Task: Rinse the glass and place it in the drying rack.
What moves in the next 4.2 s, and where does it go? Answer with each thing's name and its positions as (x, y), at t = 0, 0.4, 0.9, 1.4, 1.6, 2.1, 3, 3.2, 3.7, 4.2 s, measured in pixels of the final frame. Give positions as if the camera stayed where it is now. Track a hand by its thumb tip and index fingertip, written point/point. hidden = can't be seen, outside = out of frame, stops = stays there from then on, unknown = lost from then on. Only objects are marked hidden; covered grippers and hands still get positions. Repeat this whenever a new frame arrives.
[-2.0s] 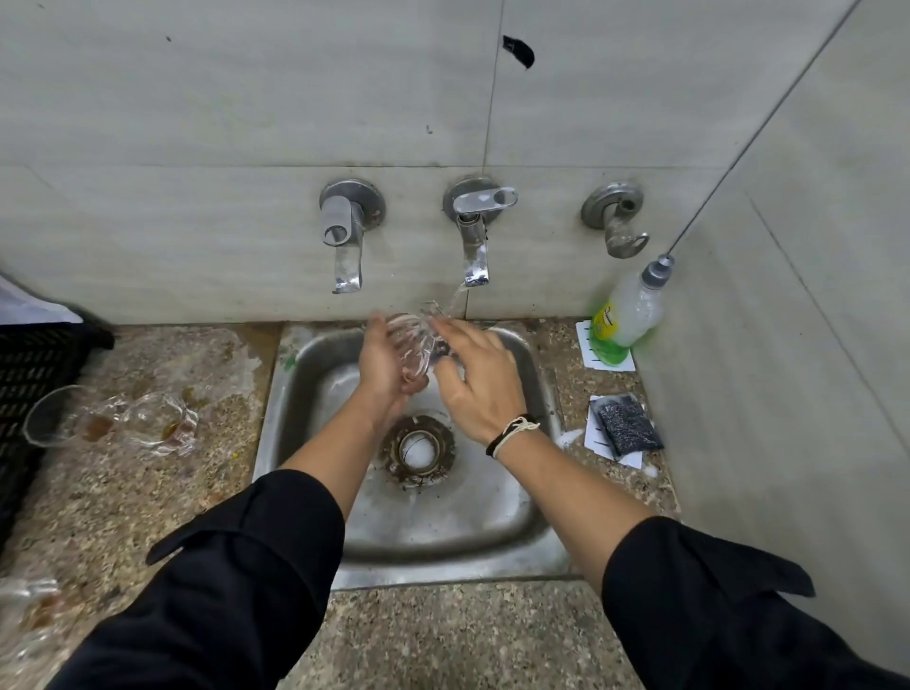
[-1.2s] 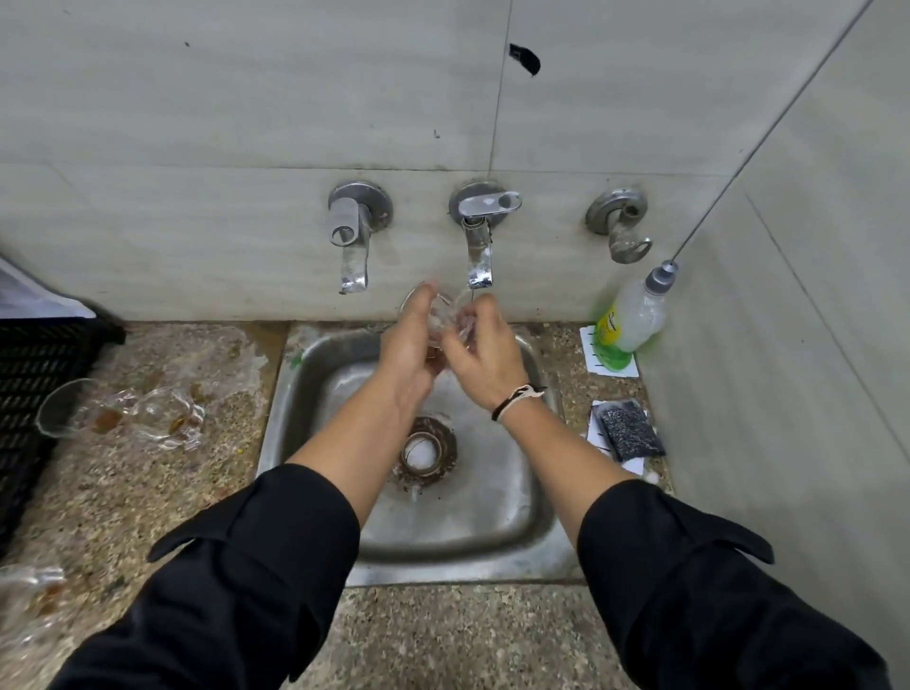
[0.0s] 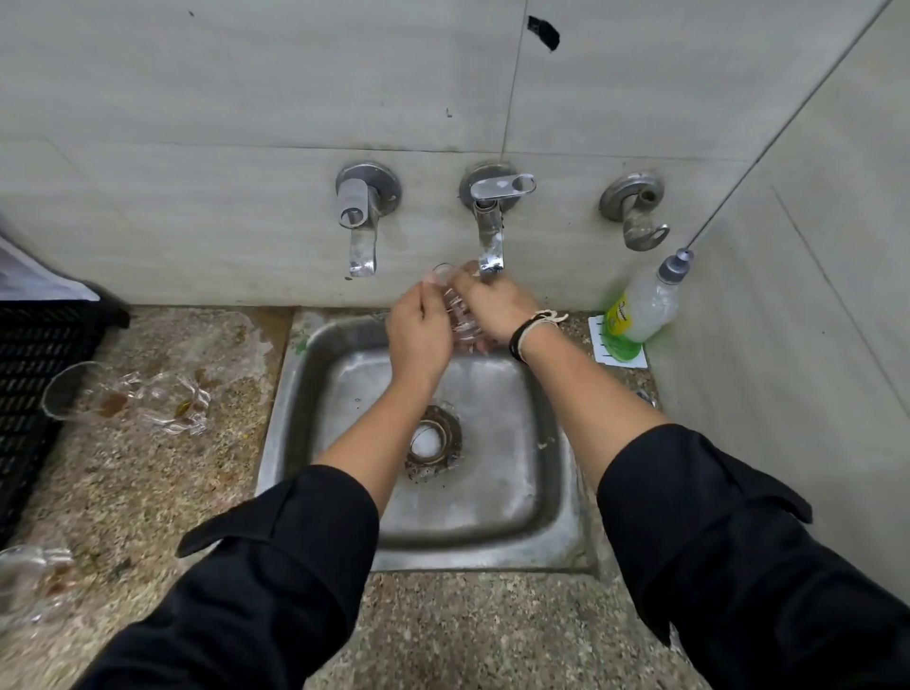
clear glass cup: (461, 310) (457, 278) (453, 297) (457, 299) (459, 310) (455, 307) (435, 338) (433, 348) (428, 321) (455, 293)
left hand: (427, 275)/(447, 298) (472, 267)/(479, 268) (455, 272)/(482, 291) (460, 302)/(496, 309) (448, 296)/(487, 310) (445, 291)/(467, 308) (437, 317)/(444, 323) (440, 328)/(446, 338) (403, 314)/(428, 307) (435, 293)/(454, 295)
right hand: (448, 270)/(451, 295) (491, 274)/(489, 277) (474, 279)/(472, 297) (474, 291)/(478, 308) (473, 302)/(473, 317) (432, 310)/(454, 316) (455, 321)/(443, 312) (457, 327)/(457, 333) (460, 319)/(453, 290) (469, 384)/(424, 327)

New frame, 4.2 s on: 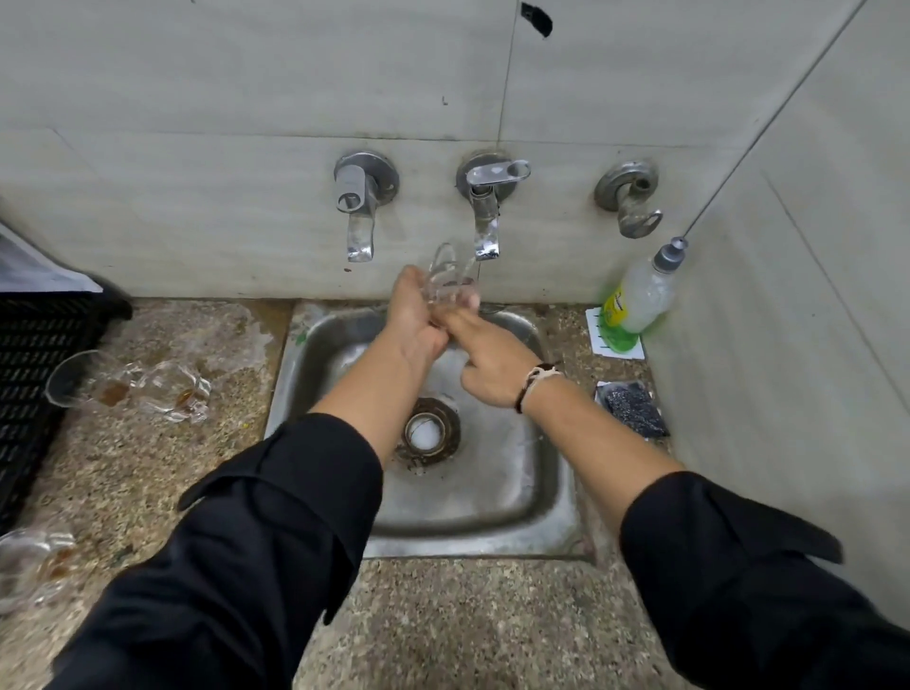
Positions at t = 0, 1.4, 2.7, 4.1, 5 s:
clear glass cup: (452, 280) (439, 286) (446, 295) (429, 297) (436, 278)
left hand: (432, 281)/(451, 282) (407, 275)/(445, 264) (428, 276)/(450, 285) (433, 316)/(427, 283) (427, 293)/(429, 278)
right hand: (465, 370)/(422, 314) (460, 350)/(438, 314) (449, 359)/(427, 329) (456, 288)/(444, 285) (440, 223)/(475, 243)

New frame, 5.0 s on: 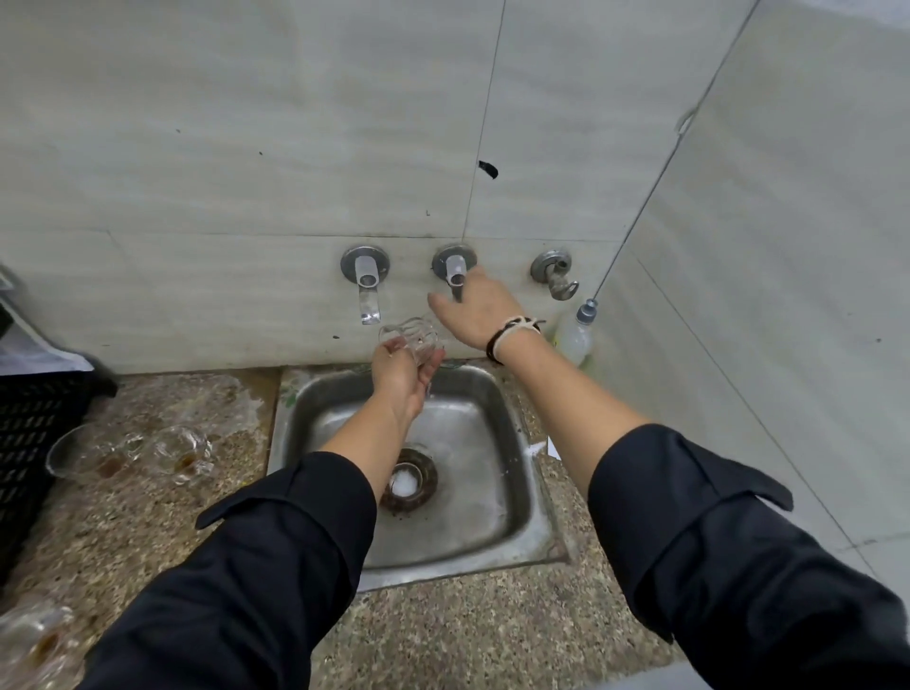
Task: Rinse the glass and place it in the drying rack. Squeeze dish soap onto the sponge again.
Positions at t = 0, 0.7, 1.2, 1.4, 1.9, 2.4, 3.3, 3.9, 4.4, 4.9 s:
clear glass cup: (415, 339) (428, 345) (351, 320) (253, 343) outside outside outside outside hidden hidden
left hand: (414, 348)/(413, 337) (369, 374)/(377, 359) (170, 355)/(182, 338) outside/(3, 384) outside outside outside outside (400, 402)/(403, 396) (471, 432)/(476, 429)
right hand: (435, 293)/(457, 306) (430, 319)/(440, 322) (337, 293)/(365, 278) (209, 320)/(249, 298) outside outside outside outside (430, 421)/(429, 426) (577, 437)/(584, 423)

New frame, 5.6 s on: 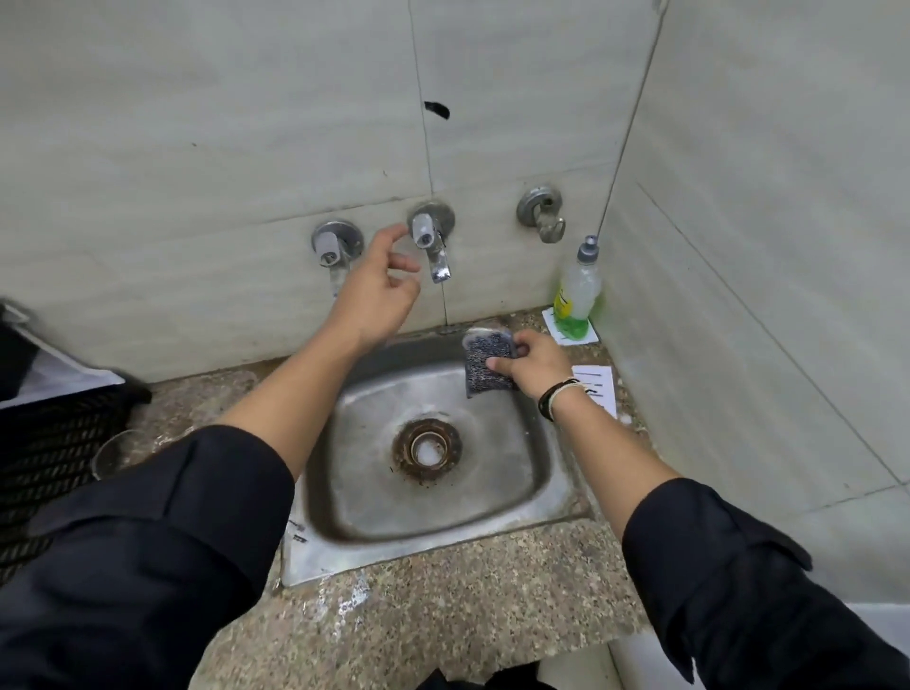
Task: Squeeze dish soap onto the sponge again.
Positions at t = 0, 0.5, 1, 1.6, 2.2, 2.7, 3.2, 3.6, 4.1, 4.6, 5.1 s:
dark speckled sponge: (489, 361) (449, 321) (443, 311) (448, 326) (452, 316) (427, 314) (417, 315) (428, 308) (440, 294) (416, 304) (450, 305)
chrome tap handle: (422, 229) (436, 225) (443, 219) (451, 212) stops
left hand: (411, 279)/(407, 232) (439, 242)/(440, 219) (466, 206)/(444, 209) (468, 210)/(442, 226) stops
right hand: (490, 364)/(508, 356) (446, 325)/(459, 321) (440, 319)/(452, 310) (454, 336)/(459, 322) (451, 328)/(458, 310) (430, 322)/(437, 304) (421, 326)/(427, 305) (435, 316)/(439, 300) (439, 293)/(443, 295) (426, 301)/(431, 291) (464, 311)/(471, 304)

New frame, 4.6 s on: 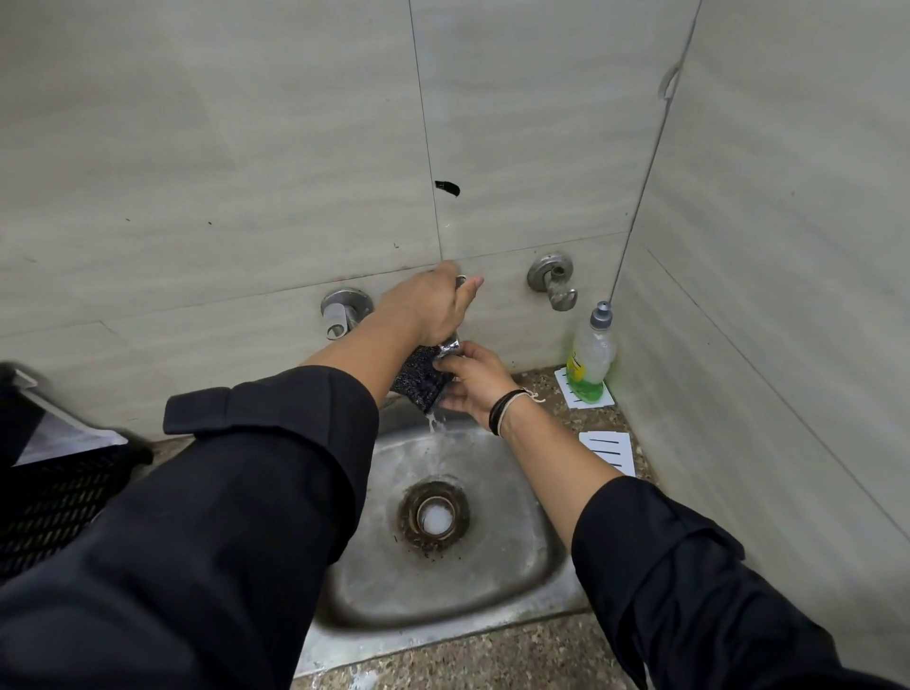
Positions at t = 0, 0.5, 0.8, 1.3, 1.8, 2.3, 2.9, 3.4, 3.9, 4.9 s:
dark speckled sponge: (422, 378) (456, 377) (495, 405) (493, 418) (478, 429) (467, 451) (479, 457) (486, 453) (447, 463) (274, 580)
green dish soap bottle: (591, 354) (591, 354) (591, 354) (591, 354) (595, 348) (576, 369) (568, 367) (582, 376) (587, 351) (580, 362)
chrome tap handle: (459, 282) (459, 280) (437, 298) stops
left hand: (478, 279)/(451, 289) (478, 276)/(454, 291) (454, 320)/(444, 317) (454, 404)/(488, 422) (448, 411)/(463, 417) (434, 436)/(453, 441) (445, 442)/(466, 444) (452, 443)/(468, 444) (415, 460)/(431, 460) outside
right hand: (433, 369)/(439, 359) (473, 380)/(480, 373) (511, 407)/(522, 403) (512, 428)/(523, 424) (566, 372)/(600, 367) (573, 397)/(588, 348) (574, 400)/(532, 371) (585, 408)/(587, 363) (577, 361)/(606, 354) (293, 562)/(287, 556)

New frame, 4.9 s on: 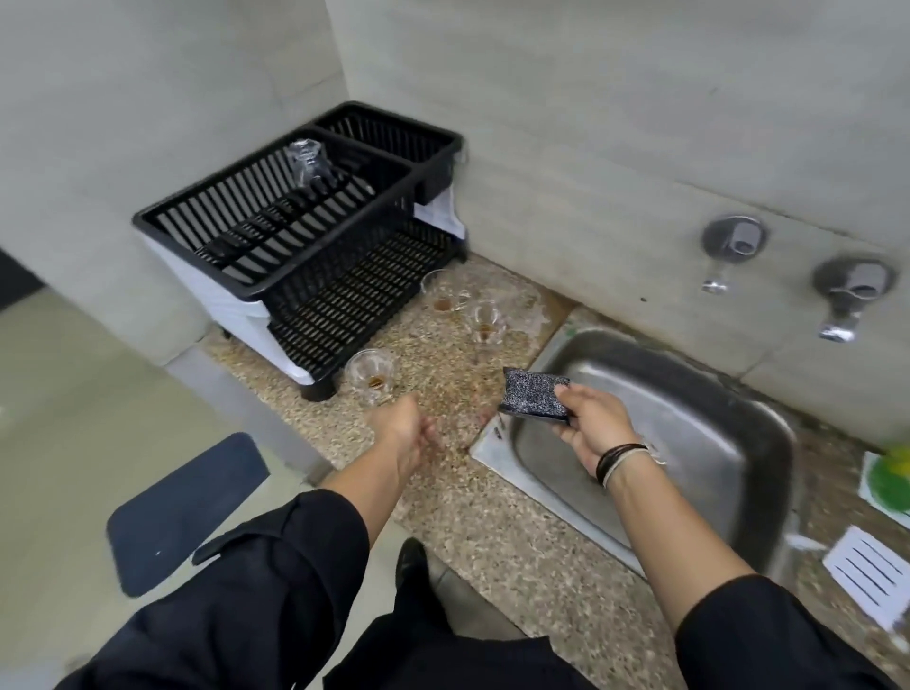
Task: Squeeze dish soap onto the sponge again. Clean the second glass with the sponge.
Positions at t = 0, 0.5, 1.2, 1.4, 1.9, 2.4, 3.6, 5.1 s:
clear glass cup: (373, 376) (387, 371) (654, 377) (687, 375) (671, 391) (658, 383) (663, 373) (711, 388)
dark speckled sponge: (536, 394) (516, 392) (737, 455) (763, 467) (714, 399) (686, 401) hidden (724, 401)
left hand: (412, 403)/(408, 407) (380, 390)/(392, 390) (640, 389)/(628, 396) (674, 396)/(661, 397) (653, 385)/(658, 405) (663, 396)/(653, 423) (658, 376)/(633, 401) (690, 385)/(689, 399)
right hand: (555, 394)/(555, 387) (535, 389)/(534, 384) (766, 466)/(773, 463) (790, 478)/(799, 476) (721, 425)/(717, 393) (676, 406)/(676, 384) (677, 402)/(667, 401) (701, 380)/(729, 375)

